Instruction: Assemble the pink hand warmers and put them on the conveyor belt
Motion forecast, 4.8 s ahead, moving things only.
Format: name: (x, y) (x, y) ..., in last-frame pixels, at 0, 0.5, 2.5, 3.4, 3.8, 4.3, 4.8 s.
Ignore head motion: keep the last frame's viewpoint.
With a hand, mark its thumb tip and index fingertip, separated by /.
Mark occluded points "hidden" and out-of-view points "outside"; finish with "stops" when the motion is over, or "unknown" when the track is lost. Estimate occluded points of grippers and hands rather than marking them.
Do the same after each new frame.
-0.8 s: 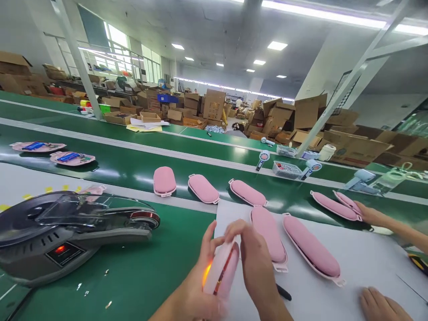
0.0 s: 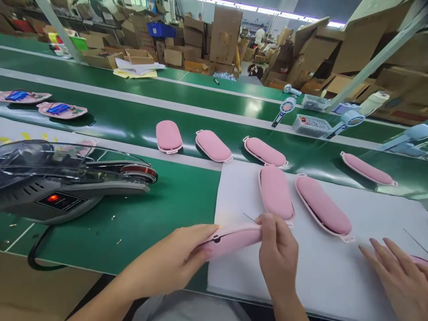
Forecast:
pink hand warmer: (231, 239) (232, 234) (267, 138) stops
pink hand warmer: (213, 145) (213, 145) (222, 133) (217, 247) (213, 247) (213, 247) (209, 248)
left hand: (213, 254)/(230, 248) (214, 240)/(221, 228) (204, 215)/(206, 219) (214, 190)/(230, 201) (216, 197)/(233, 210) (216, 197)/(230, 210) (212, 195)/(233, 211)
right hand: (263, 215)/(257, 225) (238, 250)/(239, 230) (214, 142)/(221, 137) (252, 246)/(234, 228) (227, 250)/(222, 225) (248, 233)/(246, 237) (235, 247)/(221, 258)

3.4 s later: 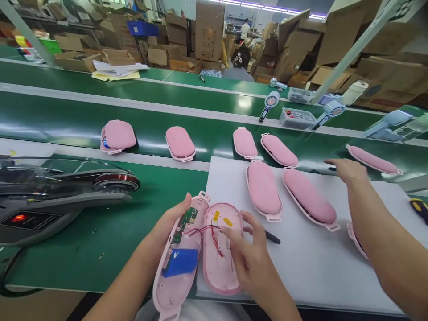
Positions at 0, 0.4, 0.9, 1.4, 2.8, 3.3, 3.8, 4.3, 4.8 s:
pink hand warmer: (199, 252) (196, 253) (195, 253) (193, 254) (196, 252) (198, 253) (206, 261) (205, 256) (199, 259)
left hand: (197, 193)/(216, 202) (200, 200)/(219, 211) (200, 200)/(216, 211) (196, 198)/(219, 213) (199, 197)/(210, 203) (206, 203)/(217, 203) (210, 207)/(220, 209) unknown
right hand: (240, 245)/(220, 230) (215, 252)/(209, 227) (234, 234)/(232, 238) (223, 249)/(209, 261) (213, 228)/(205, 226) (207, 232)/(210, 248) (210, 233)/(213, 246) (242, 220)/(231, 221) (208, 224)/(210, 224)

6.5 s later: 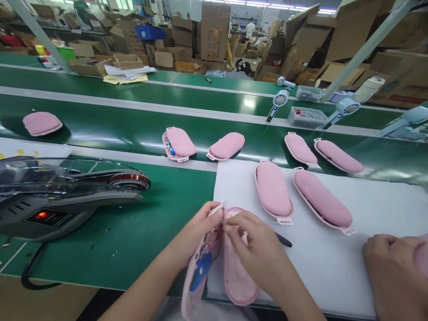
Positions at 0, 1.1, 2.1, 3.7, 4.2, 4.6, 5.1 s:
pink hand warmer: (217, 260) (216, 258) (215, 262) (215, 259) (220, 257) (214, 261) (209, 253)
black-handled screwdriver: (282, 240) (271, 267) (247, 274) (235, 288) (265, 249) (281, 228) (281, 228)
left hand: (220, 209)/(226, 210) (198, 206)/(219, 207) (200, 215)/(218, 210) (201, 217)/(222, 215) (202, 216)/(215, 215) (207, 215)/(212, 211) (195, 223)/(186, 199)
right hand: (237, 230)/(232, 238) (268, 269)/(273, 260) (235, 266)/(235, 263) (221, 273)/(224, 265) unknown

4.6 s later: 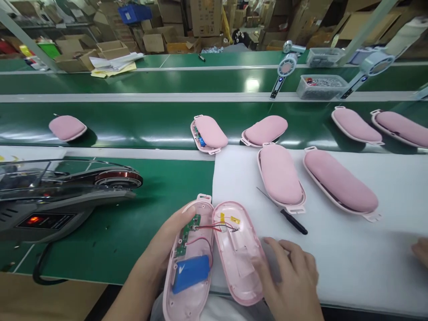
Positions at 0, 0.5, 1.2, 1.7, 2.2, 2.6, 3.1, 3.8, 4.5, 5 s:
pink hand warmer: (213, 256) (205, 249) (199, 260) (201, 255) (209, 254) (211, 253) (212, 256) (207, 263) (212, 270) (212, 278)
left hand: (201, 209)/(209, 203) (189, 218)/(179, 193) (182, 236)/(198, 206) (190, 237)/(192, 198) (193, 234)/(195, 198) (197, 232)/(191, 196) (197, 234)/(189, 197) (191, 223)/(203, 250) (198, 233)/(210, 233) (198, 243)/(215, 221)
right hand: (258, 255)/(263, 241) (239, 259)/(247, 272) (215, 257)/(225, 236) (218, 262)/(226, 231) (238, 261)/(239, 232) (243, 271)/(244, 244) (241, 272)/(246, 250) (237, 276)/(234, 257) (219, 281)/(227, 241) (210, 294)/(228, 235)

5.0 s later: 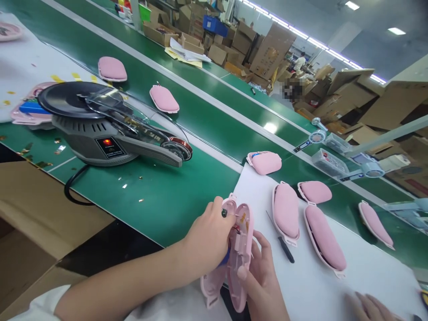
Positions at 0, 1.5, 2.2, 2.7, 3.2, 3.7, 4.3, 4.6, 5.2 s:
pink hand warmer: (231, 254) (240, 272) (241, 268) (236, 231) (256, 229) (267, 226) (246, 217) stops
left hand: (224, 225)/(237, 216) (243, 252)/(246, 213) (266, 293)/(249, 214) unknown
right hand: (245, 257)/(249, 230) (252, 282)/(256, 251) (248, 299)/(255, 256) outside unknown

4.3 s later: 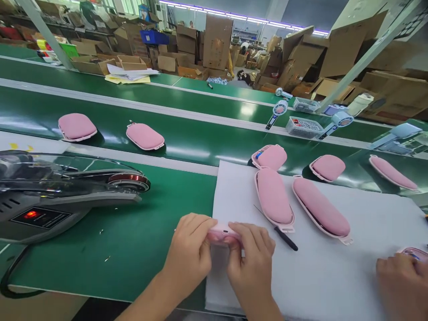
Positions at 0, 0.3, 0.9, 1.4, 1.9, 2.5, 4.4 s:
pink hand warmer: (223, 235) (226, 234) (224, 238) (224, 234) (220, 236) (222, 239) (212, 303)
left hand: (206, 231)/(221, 229) (211, 236)/(222, 226) (210, 241)/(218, 223) (212, 232)/(219, 228) (200, 235)/(201, 217) (206, 267)/(208, 218) (237, 209)/(252, 241)
right hand: (237, 239)/(229, 230) (234, 239)/(231, 224) (236, 245)/(237, 223) (236, 236)/(229, 229) (233, 243)/(238, 224) (253, 210)/(246, 216) (228, 246)/(220, 220)

